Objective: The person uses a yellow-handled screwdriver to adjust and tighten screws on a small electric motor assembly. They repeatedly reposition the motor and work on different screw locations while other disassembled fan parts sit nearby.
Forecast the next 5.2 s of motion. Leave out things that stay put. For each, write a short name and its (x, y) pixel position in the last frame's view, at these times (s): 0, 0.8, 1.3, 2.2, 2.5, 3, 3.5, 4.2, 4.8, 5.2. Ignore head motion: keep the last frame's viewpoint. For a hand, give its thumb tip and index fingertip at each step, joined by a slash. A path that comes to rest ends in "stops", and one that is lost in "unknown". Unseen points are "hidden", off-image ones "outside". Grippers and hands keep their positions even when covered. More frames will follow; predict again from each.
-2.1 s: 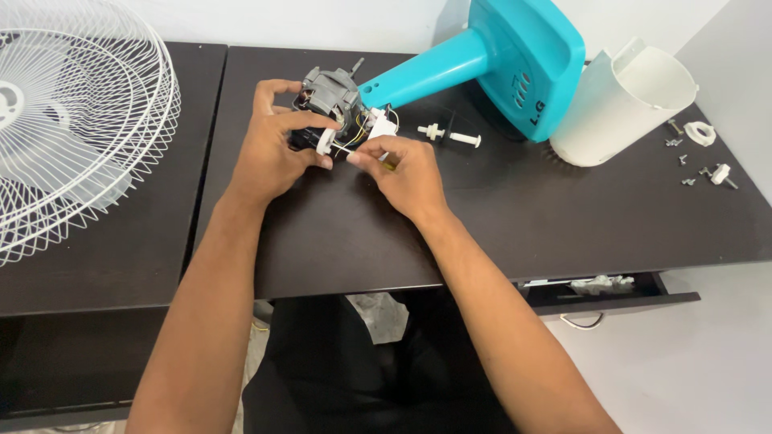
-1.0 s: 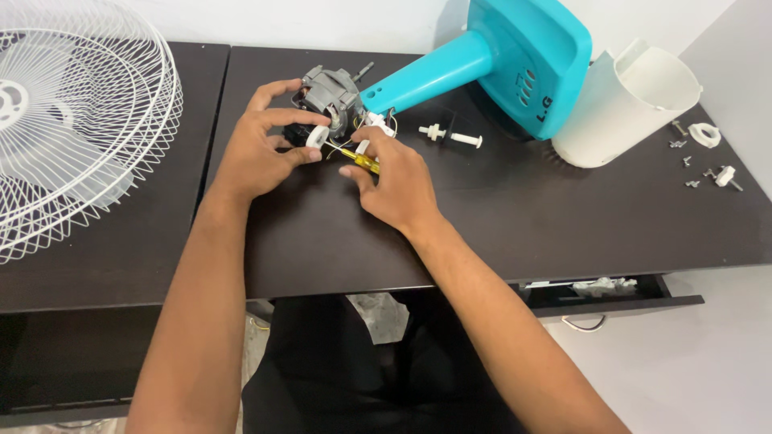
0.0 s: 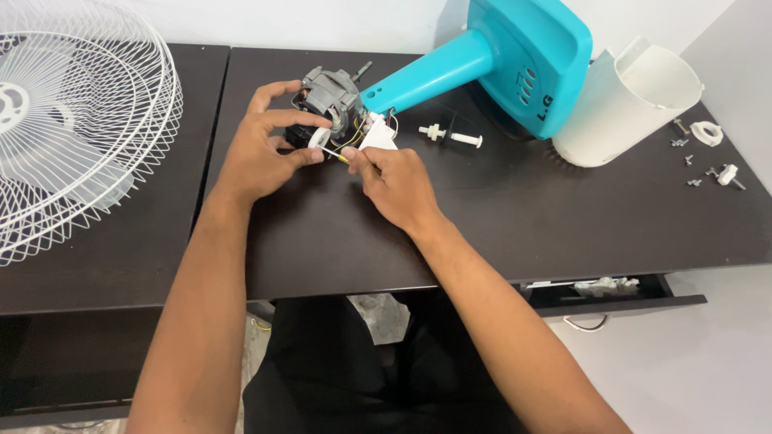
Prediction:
gray electric fan motor assembly: (329, 105) (328, 104) (330, 102) (331, 104) (333, 103) (333, 102) (335, 104) (344, 115) (357, 120) (359, 121)
yellow-handled screwdriver: (346, 159) (363, 151) (362, 148) (365, 145) (362, 148) (347, 161) (371, 146) (393, 127) (407, 151) (408, 165)
left hand: (324, 159)/(327, 123) (323, 157)/(326, 117) (299, 128)/(324, 112) (298, 132)/(323, 116) (300, 132)/(324, 115) (299, 128)/(323, 114) (308, 130)/(325, 107) (357, 173)/(322, 81) (393, 173)/(335, 86) (333, 105)/(331, 93)
right hand: (348, 155)/(357, 175) (346, 154)/(352, 139) (345, 155)/(355, 140) (344, 144)/(355, 137) (343, 148)/(354, 139) (335, 166)/(343, 155) (351, 138)/(364, 136) (400, 116)/(403, 145) (394, 147)/(411, 143) (399, 154)/(402, 157)

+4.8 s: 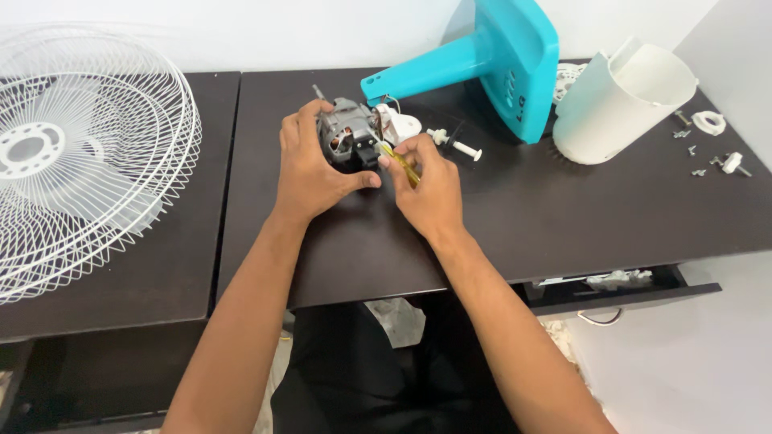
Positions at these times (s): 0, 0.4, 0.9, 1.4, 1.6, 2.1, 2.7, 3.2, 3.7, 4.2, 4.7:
yellow-handled screwdriver: (398, 160) (400, 173) (401, 174) (402, 171) (402, 171) (395, 165) (405, 172) (391, 166) (389, 162) (388, 164) (382, 164)
left hand: (386, 182)/(326, 105) (326, 122)/(324, 111) (336, 129)/(326, 124) (361, 158)/(332, 103) (362, 166)/(333, 103) (362, 167)/(332, 109) (364, 166)/(334, 109) (359, 168)/(330, 108) (357, 168)/(327, 110) stops
right hand: (385, 157)/(402, 153) (390, 164)/(394, 166) (392, 165)/(397, 168) (391, 167)/(394, 162) (393, 164)/(397, 163) (394, 168)/(397, 164) (393, 161)/(399, 165) (386, 160)/(390, 184) (385, 160)/(390, 178) (387, 164)/(393, 173) (380, 165)/(393, 181)

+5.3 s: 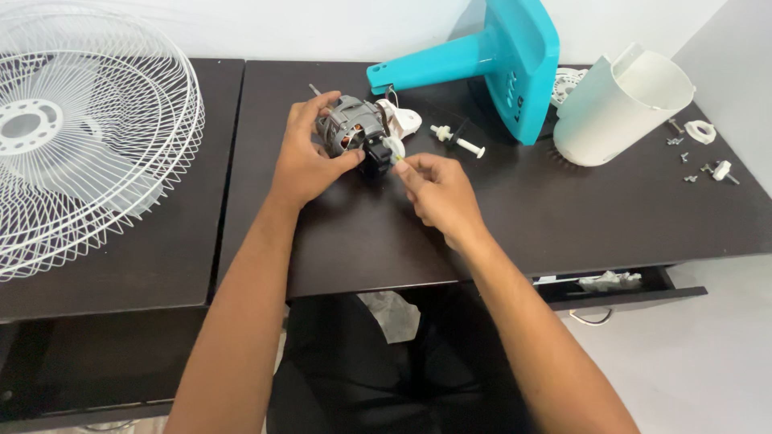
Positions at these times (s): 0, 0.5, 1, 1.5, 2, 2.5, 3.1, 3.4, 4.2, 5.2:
left hand: (358, 156)/(338, 97) (362, 157)/(339, 100) (364, 144)/(337, 98) (366, 166)/(340, 98) (370, 168)/(340, 103) stops

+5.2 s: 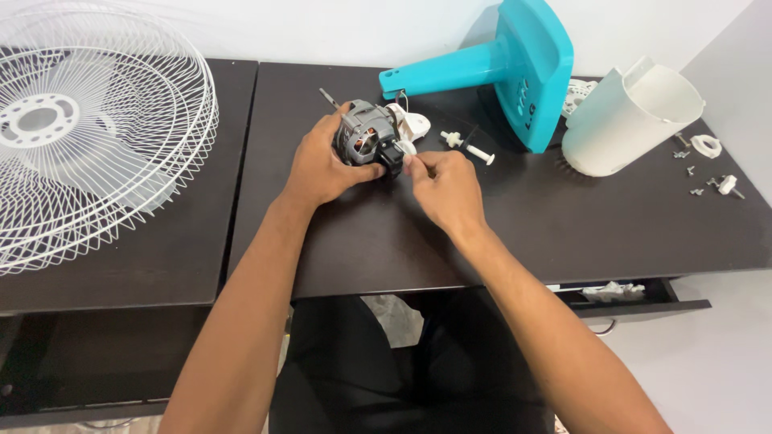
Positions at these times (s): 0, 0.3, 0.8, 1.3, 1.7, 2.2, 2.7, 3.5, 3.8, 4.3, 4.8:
gray electric fan motor assembly: (368, 135) (368, 133) (367, 132) (362, 124) (359, 119) (367, 123) (349, 116) (324, 104) (323, 105) (323, 105) (339, 108)
yellow-handled screwdriver: (411, 159) (422, 168) (422, 173) (426, 172) (427, 177) (428, 178) (429, 178) (429, 179) (429, 179) (431, 177) (424, 170)
left hand: (381, 174)/(347, 103) (380, 173)/(347, 105) (380, 172)/(354, 109) (361, 158)/(335, 97) (338, 124)/(333, 90) (379, 168)/(363, 95) (379, 136)/(341, 93) (327, 102)/(305, 92) (320, 99)/(300, 93) (324, 100)/(302, 94) (353, 112)/(314, 98)
right hand: (411, 156)/(412, 169) (410, 158)/(411, 164) (411, 167)/(413, 170) (418, 168)/(419, 179) (414, 172)/(418, 181) (415, 174)/(419, 182) (417, 174)/(419, 180) (418, 175)/(420, 181) (418, 175)/(419, 184) (420, 173)/(418, 183) (431, 166)/(418, 179)

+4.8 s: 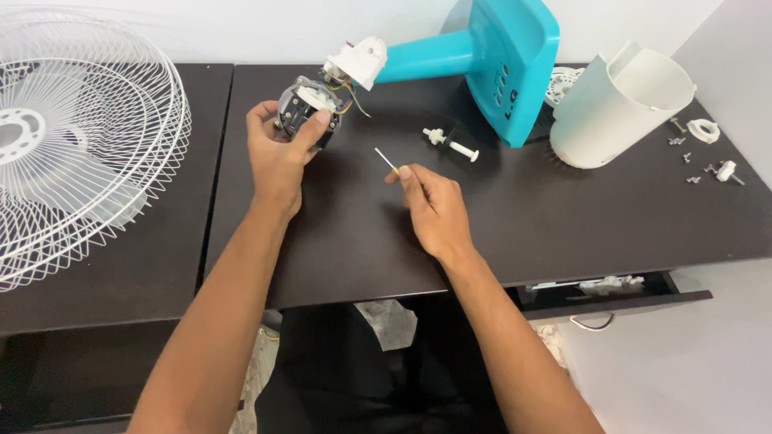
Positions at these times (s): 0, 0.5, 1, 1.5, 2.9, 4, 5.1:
gray electric fan motor assembly: (309, 112) (313, 113) (311, 112) (314, 114) (324, 116) (335, 122) (336, 122)
yellow-handled screwdriver: (398, 172) (347, 177) (352, 177) (354, 174) (361, 156) (372, 167) (382, 177)
left hand: (321, 116)/(284, 102) (333, 126)/(308, 97) (333, 127)/(299, 96) (337, 130)/(299, 97) (356, 144)/(306, 101) (369, 155)/(318, 101) (368, 155)/(315, 99)
right hand: (403, 169)/(393, 182) (353, 164)/(339, 180) (358, 163)/(347, 179) (361, 161)/(351, 174) (363, 149)/(359, 169) (372, 163)/(372, 173) (376, 177)/(370, 191)

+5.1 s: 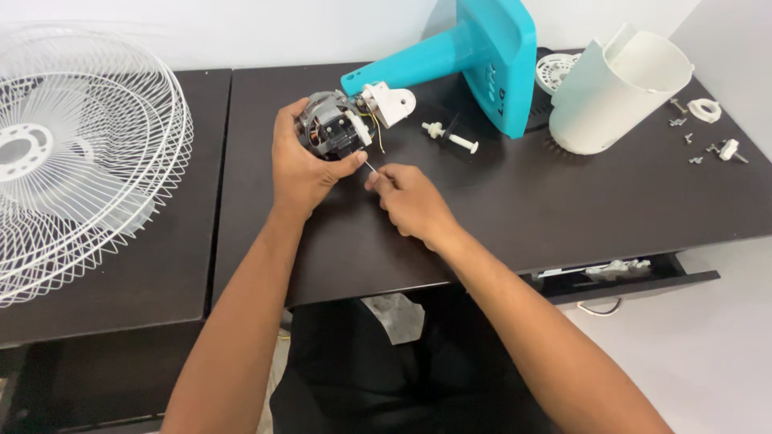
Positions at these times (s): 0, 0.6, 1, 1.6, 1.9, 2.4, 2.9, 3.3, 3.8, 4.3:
gray electric fan motor assembly: (330, 125) (337, 130) (336, 131) (323, 126) (318, 124) (317, 120) (318, 119) (313, 115) (304, 120) (308, 105)
yellow-handled screwdriver: (379, 176) (387, 179) (401, 175) (421, 181) (420, 182) (415, 183) (413, 185) (388, 185) (346, 182) (322, 168)
left hand: (364, 155)/(309, 103) (368, 168)/(319, 100) (367, 171)/(315, 95) (337, 164)/(306, 96) (329, 155)/(302, 97) (320, 161)/(299, 96) (326, 140)/(301, 98) (300, 136)/(295, 91) (311, 138)/(295, 88) (306, 130)/(299, 75)
right hand: (373, 176)/(368, 190) (379, 182)/(378, 193) (393, 177)/(389, 187) (405, 182)/(404, 188) (404, 184)/(403, 190) (399, 186)/(398, 191) (396, 189)/(395, 191) (375, 189)/(375, 196) (343, 191)/(355, 204) (307, 174)/(317, 175)

